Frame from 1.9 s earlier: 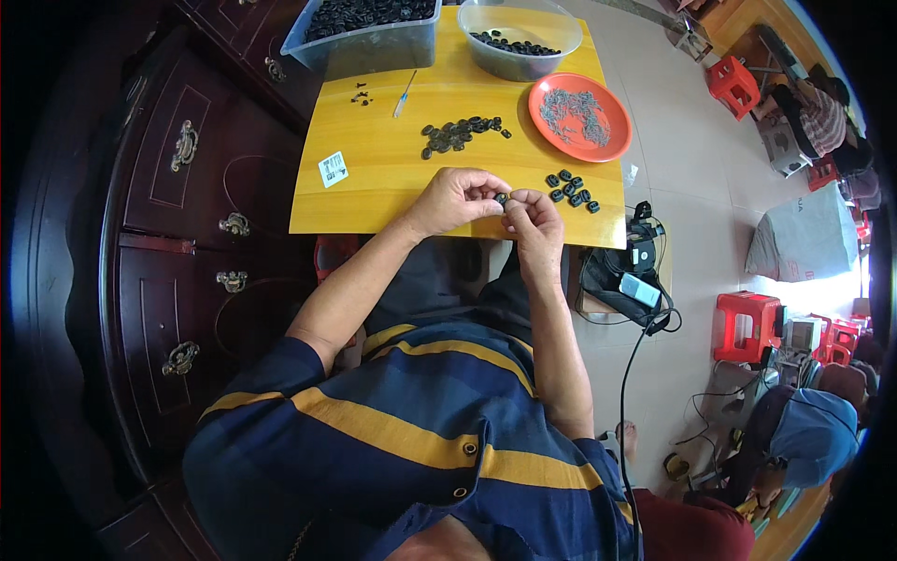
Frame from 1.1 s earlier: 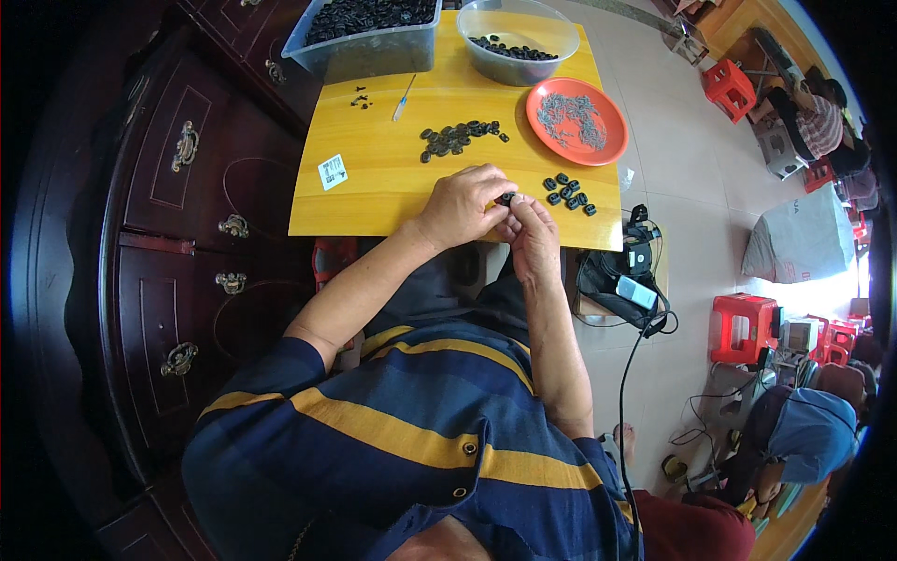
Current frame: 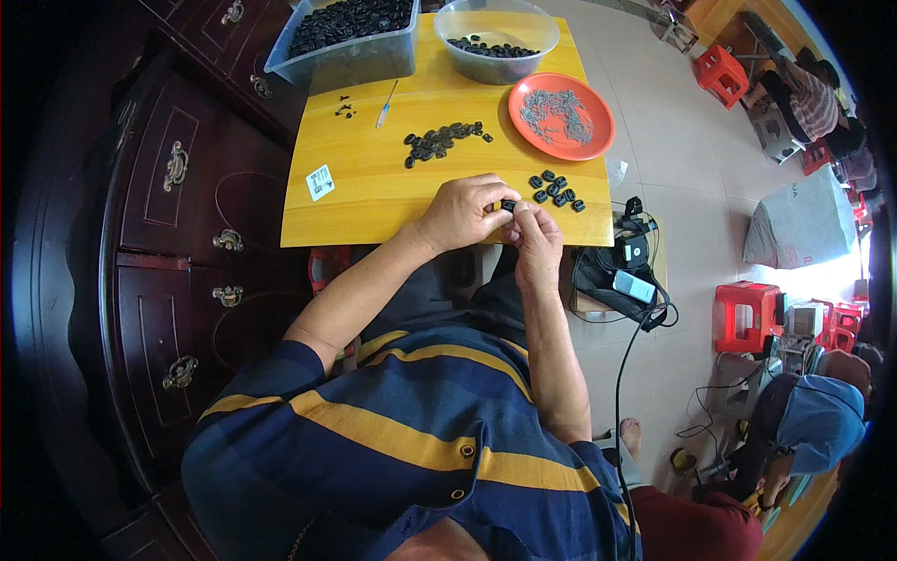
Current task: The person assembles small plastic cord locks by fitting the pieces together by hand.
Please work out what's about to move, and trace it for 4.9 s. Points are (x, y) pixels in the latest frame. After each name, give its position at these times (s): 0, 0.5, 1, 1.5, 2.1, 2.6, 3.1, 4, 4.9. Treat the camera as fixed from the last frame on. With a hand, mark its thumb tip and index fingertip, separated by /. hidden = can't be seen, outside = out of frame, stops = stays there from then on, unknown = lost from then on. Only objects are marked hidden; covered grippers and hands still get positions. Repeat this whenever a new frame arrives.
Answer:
black plastic cord lock: (507, 205) (555, 207) (573, 192) hidden hidden hidden hidden hidden hidden
small black cord lock plunger: (486, 137) (486, 137) (486, 137) (487, 137) (498, 160) (509, 183) (501, 197) (504, 196) (495, 191)
left hand: (510, 213)/(515, 196) (508, 210)/(515, 187) (460, 170)/(460, 146) (483, 156)/(487, 143) (485, 168)/(474, 164) (504, 177)/(499, 185) (538, 128)/(535, 127) (547, 125)/(547, 123) (484, 186)/(489, 174)
right hand: (522, 205)/(512, 207) (556, 206)/(551, 210) (582, 189)/(585, 190) (566, 192)/(569, 188) (494, 194)/(494, 190) (504, 190)/(506, 186) (499, 206)/(501, 197) (501, 206)/(503, 198) (498, 196)/(498, 190)

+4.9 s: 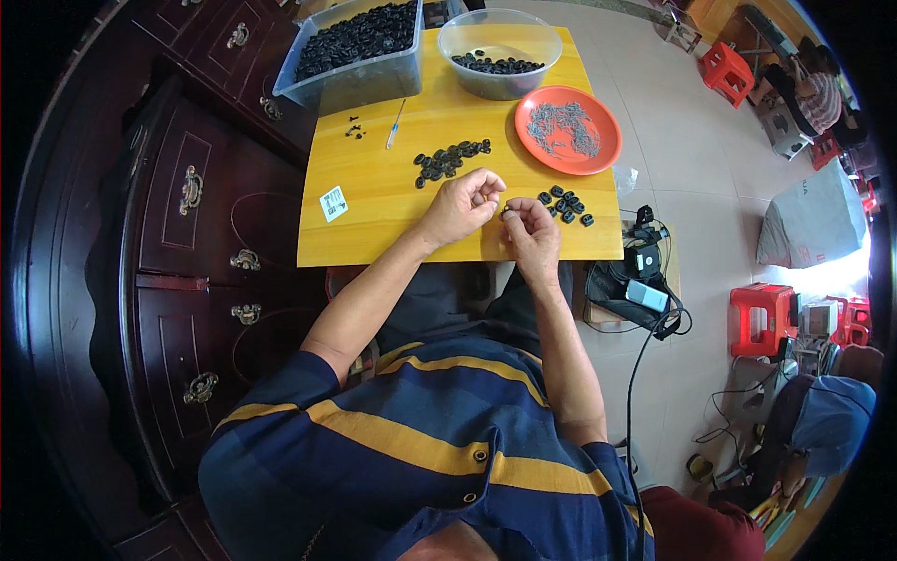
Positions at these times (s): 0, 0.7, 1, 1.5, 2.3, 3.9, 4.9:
small black cord lock plunger: (506, 209) (508, 209) (507, 209) (506, 211) (516, 207) (525, 205) (523, 201)
black cord lock housing: hidden hidden hidden hidden (475, 148) (506, 198) (502, 187)
left hand: (495, 204)/(499, 192) (499, 204)/(500, 193) (500, 204)/(501, 193) (499, 208)/(503, 194) (477, 160)/(480, 143) (504, 197)/(509, 195) (500, 195)/(509, 184)
right hand: (509, 213)/(510, 207) (512, 215)/(513, 207) (510, 213)/(510, 209) (508, 216)/(508, 212) (518, 211)/(520, 205) (529, 209)/(530, 203) (525, 207)/(526, 202)

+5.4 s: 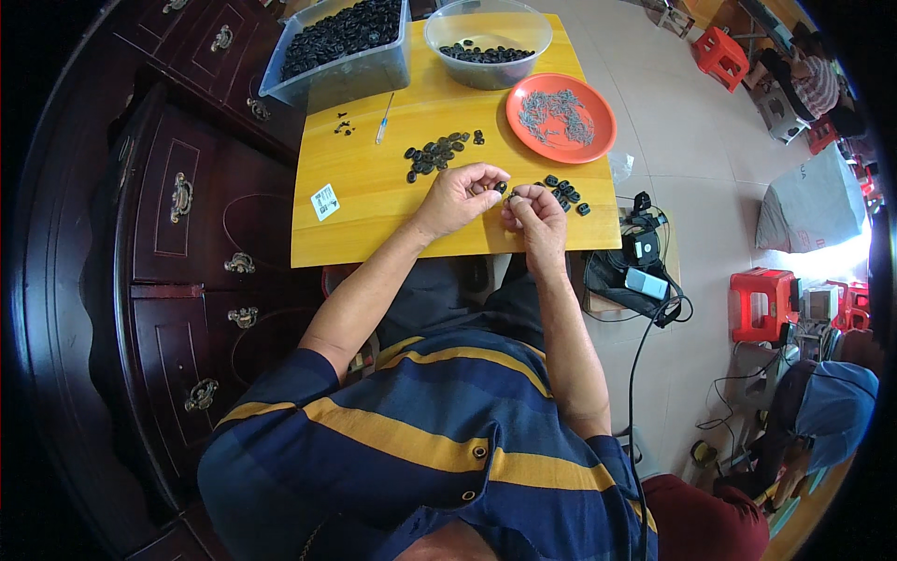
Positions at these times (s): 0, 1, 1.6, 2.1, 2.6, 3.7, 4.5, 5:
black cord lock housing: (500, 187) (507, 194) (513, 200) (512, 199) (510, 199) (526, 177) stops
small black cord lock plunger: (479, 140) (479, 140) (479, 140) (479, 140) (479, 140) (479, 140) (500, 172) (514, 195)
left hand: (497, 195)/(505, 181) (503, 200)/(514, 188) (515, 208)/(518, 188) (512, 207)/(515, 188) (510, 206)/(512, 190) (501, 175)/(507, 155) (485, 176)/(478, 173) (507, 191)/(499, 187)

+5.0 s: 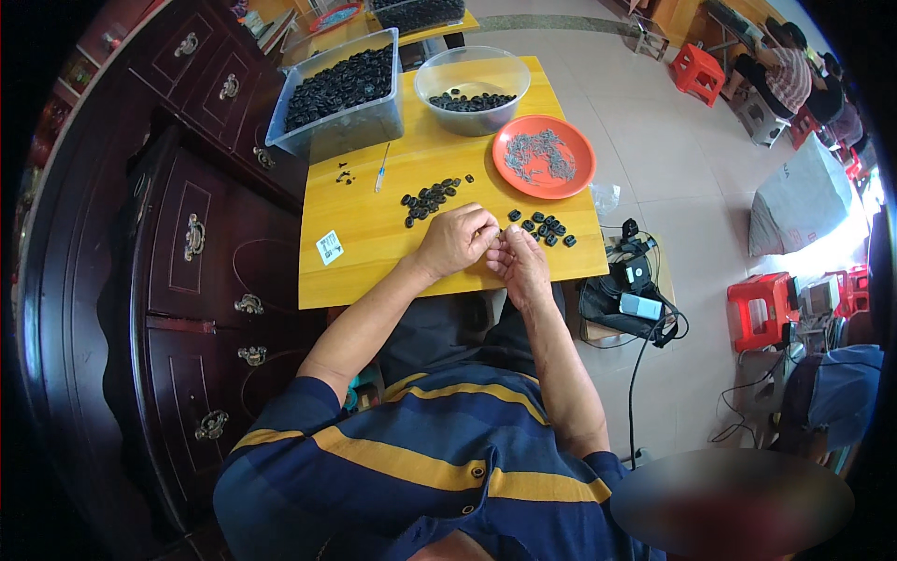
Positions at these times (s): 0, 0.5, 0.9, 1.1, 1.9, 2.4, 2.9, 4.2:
small black cord lock plunger: (502, 233) (500, 234) (483, 242) stops
tiny metal spring: hidden hidden hidden hidden (478, 219) (476, 231) (478, 235) (480, 240)
left hand: (496, 230)/(489, 227) (501, 208)/(500, 202) (535, 180)/(533, 177) (534, 182)/(530, 182) (478, 222)/(478, 220) (478, 236)/(482, 229) stops
right hand: (513, 228)/(505, 234) (503, 235)/(502, 232) (481, 248)/(478, 245) (481, 248)/(479, 247) (491, 241)/(489, 240) (494, 240)/(494, 237) (492, 245)/(494, 238) (487, 247)/(488, 243)

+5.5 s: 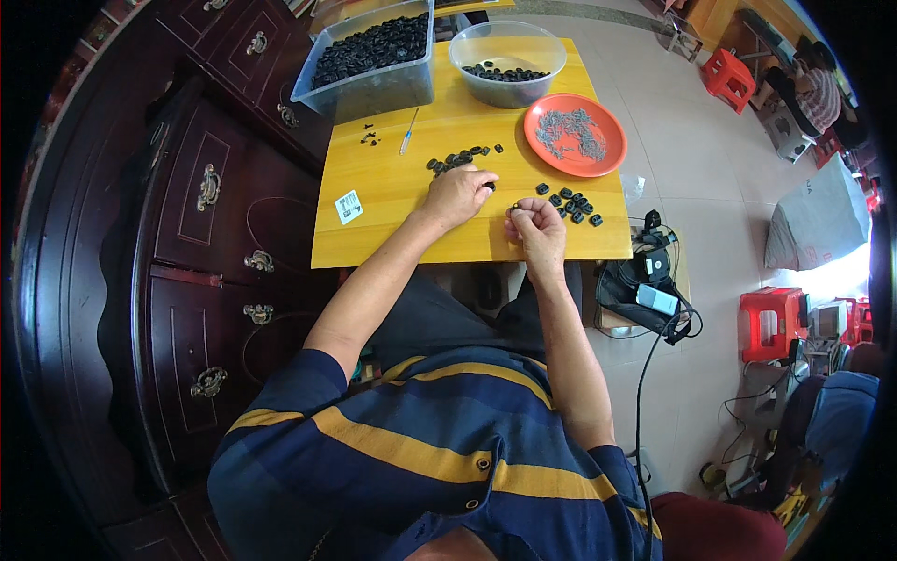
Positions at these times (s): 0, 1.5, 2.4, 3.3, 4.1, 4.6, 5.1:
black cord lock housing: (489, 185) (494, 202) (509, 209) (515, 210) stops
left hand: (488, 190)/(493, 176) (496, 208)/(499, 198) (504, 215)/(511, 201) (511, 215)/(523, 204) (522, 221)/(528, 195) (521, 220)/(525, 202) (518, 218)/(524, 205)
right hand: (516, 211)/(520, 206) (519, 212)/(521, 207) (518, 213)/(519, 207) (525, 209)/(518, 210) stops

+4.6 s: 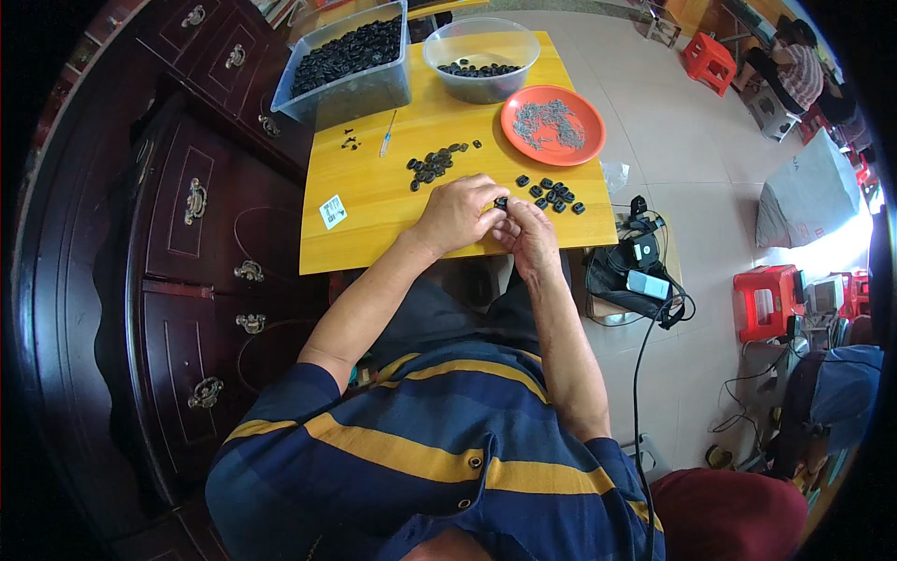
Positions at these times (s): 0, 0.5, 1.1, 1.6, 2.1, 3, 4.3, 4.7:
black cord lock housing: (500, 203) (499, 204) (498, 206) (492, 206) (527, 197) (527, 197) (527, 197) hidden
small black cord lock plunger: (476, 143) (476, 143) (476, 143) (476, 143) (476, 143) (476, 143) (488, 152) (495, 190)
left hand: (501, 212)/(504, 194) (498, 211)/(502, 197) (501, 211)/(503, 198) (496, 212)/(496, 203) (481, 196)/(486, 186) (439, 177)/(440, 163) (482, 153)/(478, 153) (489, 196)/(486, 193)
right hand: (515, 200)/(508, 201) (511, 202)/(504, 206) (513, 205)/(508, 207) (524, 213)/(517, 217) (530, 224)/(530, 218) (479, 217)/(479, 197) (485, 207)/(486, 201) (501, 193)/(496, 195)

